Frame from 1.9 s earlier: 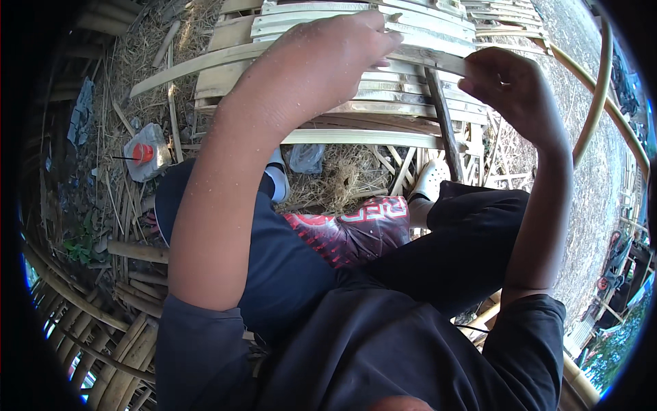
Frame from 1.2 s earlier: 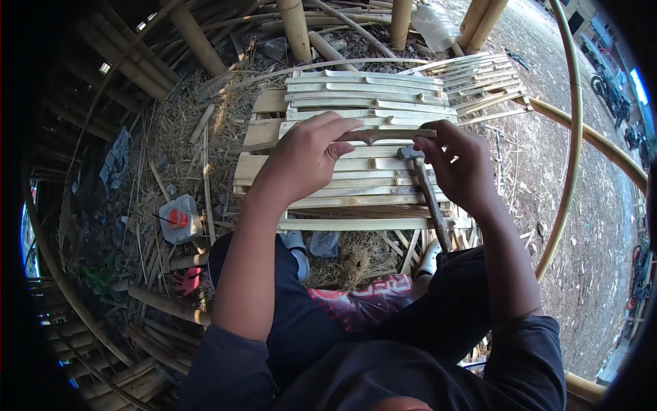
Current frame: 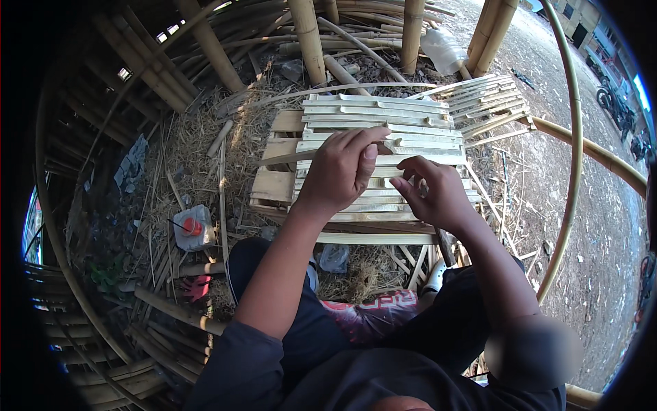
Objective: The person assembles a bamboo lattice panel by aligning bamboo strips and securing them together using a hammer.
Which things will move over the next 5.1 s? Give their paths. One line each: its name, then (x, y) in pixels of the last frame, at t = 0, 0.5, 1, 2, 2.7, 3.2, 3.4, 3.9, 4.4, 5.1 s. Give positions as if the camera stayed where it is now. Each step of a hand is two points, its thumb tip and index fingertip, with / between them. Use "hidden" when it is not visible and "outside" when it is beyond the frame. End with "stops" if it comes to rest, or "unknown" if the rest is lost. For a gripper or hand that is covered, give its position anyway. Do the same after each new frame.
flat split bamboo strip: (305, 156) (317, 135) (376, 145) (392, 142) (398, 135) (395, 129) (396, 127) (406, 122) (398, 120) (404, 155)
left hand: (381, 147)/(384, 135) (293, 243)/(350, 175) (324, 144)/(337, 108) (341, 137)/(343, 151) (344, 127)/(346, 159) (377, 122)/(378, 146) (387, 127)/(381, 150) (405, 126)/(398, 146) (397, 124)/(390, 147) (386, 159)/(397, 155)
right hand: (394, 183)/(407, 174) (375, 201)/(388, 150) (410, 156)/(399, 139) (417, 154)/(421, 147) (401, 147)/(430, 154) (398, 150)/(406, 129) (397, 151)/(411, 142) (410, 134)/(424, 147) (404, 132)/(418, 146) (402, 162)/(422, 154)

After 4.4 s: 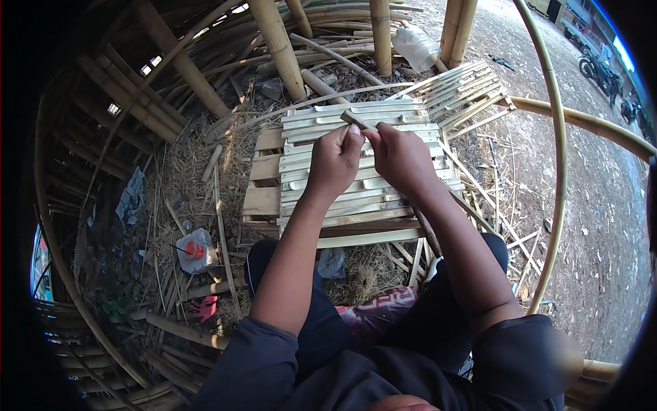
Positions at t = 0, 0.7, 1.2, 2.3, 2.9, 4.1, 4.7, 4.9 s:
flat split bamboo strip: (359, 123) (363, 154) (362, 152) (469, 165) (360, 134) (384, 147) (361, 142) (361, 145)
left hand: (358, 127)/(356, 149) (344, 161)/(355, 156) (343, 155)/(345, 145) (374, 179)/(360, 187) (364, 152)/(356, 167) (369, 146)/(365, 159) (353, 145)/(352, 164) (356, 147)/(354, 163)
right hand: (367, 133)/(385, 144) (362, 161)/(381, 151) (369, 153)/(384, 148) (364, 170)/(396, 167) (368, 140)/(383, 150) (382, 165)/(396, 168) (373, 151)/(373, 137) (358, 155)/(374, 149)

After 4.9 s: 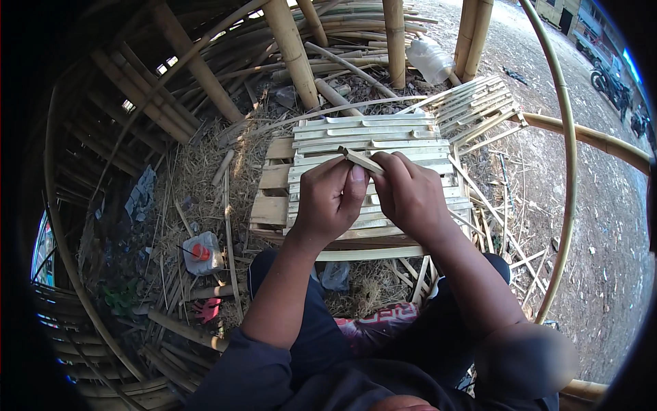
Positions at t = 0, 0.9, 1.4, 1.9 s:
flat split bamboo strip: (368, 163) (374, 144) (374, 167) (482, 171)
left hand: (362, 166)/(360, 181) (367, 156)/(370, 180) (359, 169)/(369, 171) (376, 232)/(382, 214)
right hand: (364, 174)/(380, 168) (378, 153)/(394, 156) (381, 178)/(378, 177) (476, 179)/(471, 176)

